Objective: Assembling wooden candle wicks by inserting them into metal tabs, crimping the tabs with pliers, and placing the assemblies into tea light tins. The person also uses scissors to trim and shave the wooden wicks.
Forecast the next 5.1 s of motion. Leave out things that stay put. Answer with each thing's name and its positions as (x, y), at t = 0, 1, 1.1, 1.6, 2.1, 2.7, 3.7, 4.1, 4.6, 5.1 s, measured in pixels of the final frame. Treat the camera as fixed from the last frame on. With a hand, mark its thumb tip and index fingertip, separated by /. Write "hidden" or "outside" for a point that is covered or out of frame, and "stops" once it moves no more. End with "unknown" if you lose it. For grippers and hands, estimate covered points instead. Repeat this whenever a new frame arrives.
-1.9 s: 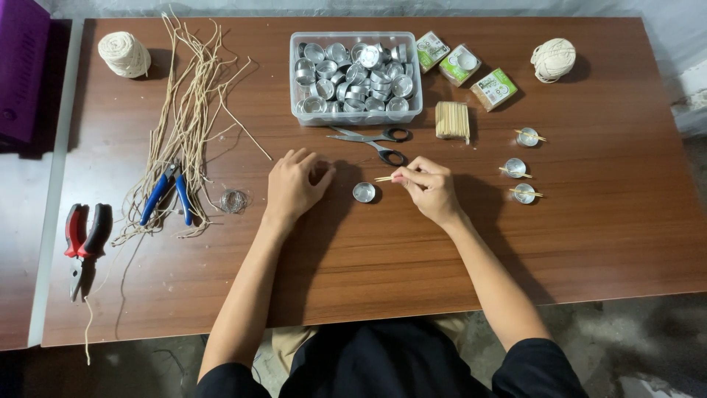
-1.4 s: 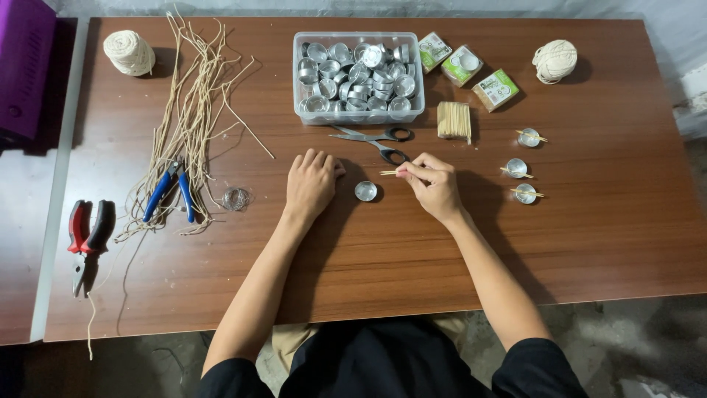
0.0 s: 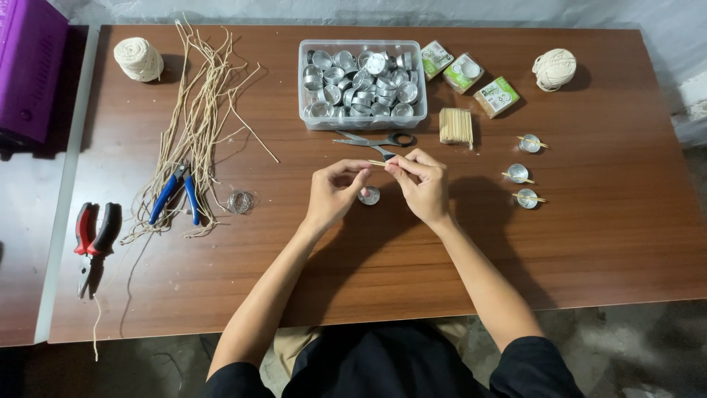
pair of wooden toothpicks: (380, 164) (378, 170) (379, 170) (378, 173) (379, 171) (379, 172) (382, 168) (378, 174) stops
short piece of cream wick string: hidden hidden hidden hidden hidden hidden (358, 183) (364, 181) (371, 178) (379, 176)
left hand: (369, 173)/(374, 164) (374, 171)/(374, 169) (372, 171)/(372, 169) (371, 173)/(373, 169) (372, 174)/(374, 162) (373, 172)/(377, 169) (359, 167)/(359, 166) (374, 174)/(373, 169) stops
right hand: (387, 165)/(385, 162) (381, 171)/(380, 168) (381, 172)/(379, 167) (381, 174)/(381, 169) (383, 171)/(380, 167) (383, 172)/(381, 168) (388, 169)/(386, 163) (380, 173)/(379, 168) (380, 179)/(378, 175) (380, 178)/(378, 175)

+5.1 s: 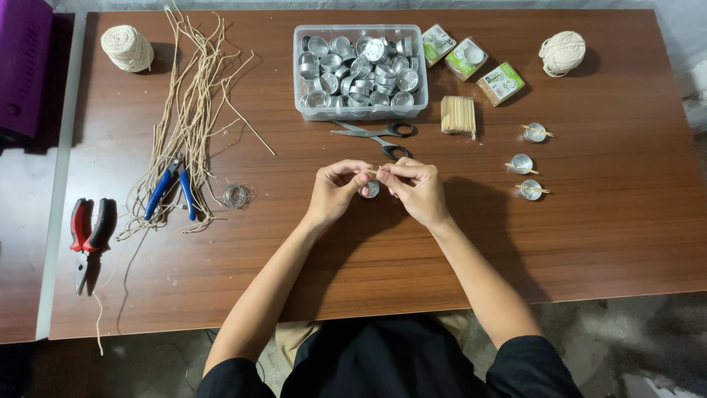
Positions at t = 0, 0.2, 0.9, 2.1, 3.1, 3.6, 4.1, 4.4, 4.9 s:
pair of wooden toothpicks: (376, 172) (375, 173) (374, 172) (376, 167) (394, 198) (388, 186) (383, 177) (381, 174) (378, 172)
short piece of cream wick string: (378, 169) (378, 170) (376, 171) (372, 165) (389, 197) (382, 187) (376, 175) stops
left hand: (370, 173)/(372, 167) (372, 175)/(371, 168) (369, 169)/(370, 169) (362, 160)/(360, 164) (384, 183)/(382, 189) (372, 176)/(372, 180) (365, 166)/(365, 169) stops
right hand: (379, 172)/(377, 169) (379, 173)/(376, 168) (377, 173)/(375, 168) (366, 176)/(366, 180) (390, 179)/(390, 186) (378, 179)/(376, 174) (365, 184)/(368, 174) (369, 182)/(370, 183) (367, 187)/(369, 185)

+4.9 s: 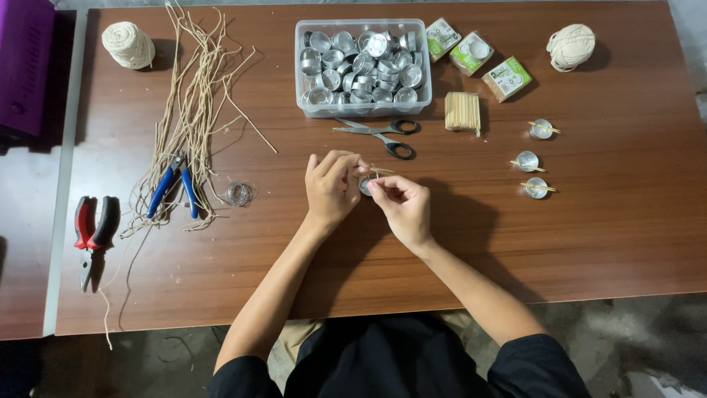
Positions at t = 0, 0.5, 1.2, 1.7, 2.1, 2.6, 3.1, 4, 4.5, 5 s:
pair of wooden toothpicks: (379, 170) (380, 178) (377, 167) (377, 170) (379, 174) (394, 187) (397, 188) (389, 185) (402, 201) (381, 168)
short piece of cream wick string: (377, 172) (374, 169) (370, 164) (376, 171) (379, 174) (388, 187) (391, 188) (387, 187) (396, 199) (374, 167)
left hand: (364, 162)/(363, 166) (374, 171)/(371, 174) (352, 159)/(356, 160) (363, 165)/(363, 168) (366, 174)/(363, 172) (376, 183)/(373, 182) (378, 184)/(376, 184) (367, 180)/(372, 178) (381, 191)/(381, 195) (361, 166)/(359, 165)
right hand: (369, 185)/(371, 183) (384, 175)/(384, 178) (385, 173)/(399, 156) (383, 171)/(384, 170) (388, 172)/(386, 171) (403, 160)/(396, 150) (386, 173)/(387, 173) (388, 169)/(392, 170) (388, 182)/(391, 184) (366, 182)/(367, 178)

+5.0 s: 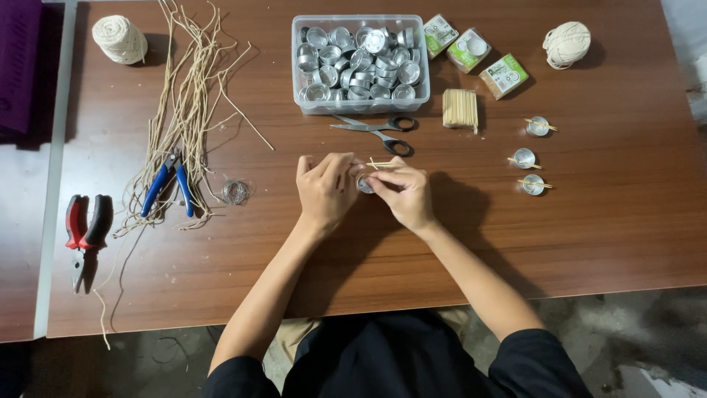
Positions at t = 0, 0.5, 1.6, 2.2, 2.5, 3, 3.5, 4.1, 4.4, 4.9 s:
pair of wooden toothpicks: (381, 165) (375, 173) (377, 164) (382, 179) (397, 198) (383, 164) (390, 183) (398, 206) (399, 198) (395, 186)
short piece of cream wick string: (373, 164) hidden (369, 162) (384, 182) (391, 193) (374, 162) hidden hidden hidden (388, 186)
left hand: (361, 163)/(358, 162) (360, 171)/(366, 171) (365, 160)/(357, 160) (373, 173)/(368, 180) (384, 186)/(380, 188) (365, 165)/(363, 165) (366, 169)/(366, 169) (382, 192)/(381, 193) (385, 194)/(379, 192) (380, 183)/(374, 183)
right hand: (365, 179)/(367, 174) (385, 171)/(382, 172) (375, 173)/(372, 175) (388, 172)/(386, 172) (387, 179)/(387, 179) (375, 176)/(375, 174) (387, 171)/(384, 172) (388, 197)/(383, 188) (382, 192)/(378, 186) (375, 192)/(380, 193)

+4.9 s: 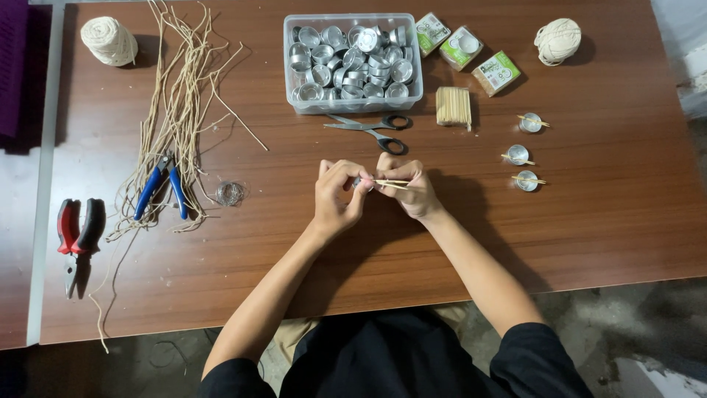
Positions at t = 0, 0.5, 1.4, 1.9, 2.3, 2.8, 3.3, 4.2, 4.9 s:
pair of wooden toothpicks: (390, 184) (380, 166) (376, 165) (377, 164) (376, 165) (380, 167) (377, 169) stops
short piece of cream wick string: (383, 184) (379, 163) (375, 167) (379, 165) (376, 165) (381, 165) (379, 169) stops
left hand: (375, 181)/(369, 180) (363, 170)/(357, 169) (364, 166)/(360, 166) (362, 163)/(364, 158) (363, 167)/(360, 156) (365, 174)/(362, 163) stops
right hand: (370, 190)/(376, 191) (364, 170)/(365, 173) (383, 163)/(383, 163) (389, 164)/(388, 164) (389, 164)/(387, 166) (384, 168)/(386, 162) (384, 166)/(381, 167) stops

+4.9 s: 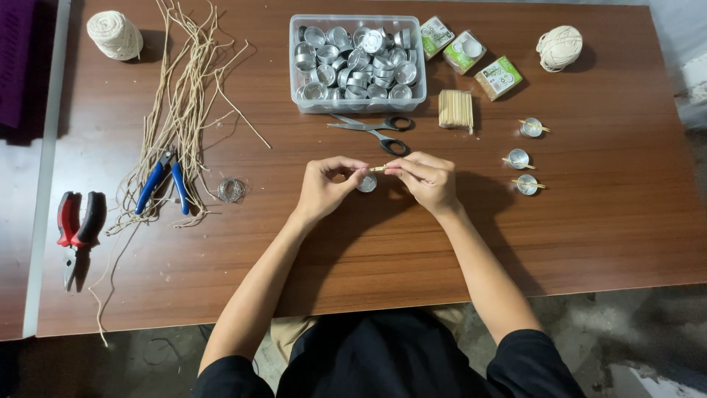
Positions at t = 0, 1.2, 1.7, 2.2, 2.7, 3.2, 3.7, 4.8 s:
pair of wooden toothpicks: (378, 169) (369, 180) stops
short piece of cream wick string: (379, 169) (369, 180) stops
left hand: (367, 172)/(367, 165) (353, 184)/(354, 176) (351, 188)/(352, 178) (351, 188)/(352, 179) (351, 194)/(352, 178) (355, 195)/(355, 177) (355, 192)/(354, 180) (353, 195)/(353, 171)
right hand: (385, 166)/(383, 164) (381, 183)/(376, 178) (381, 185)/(378, 179) (381, 188)/(379, 180) (382, 191)/(380, 181) (380, 194)/(380, 179) (381, 191)/(382, 184) (380, 196)/(384, 171)

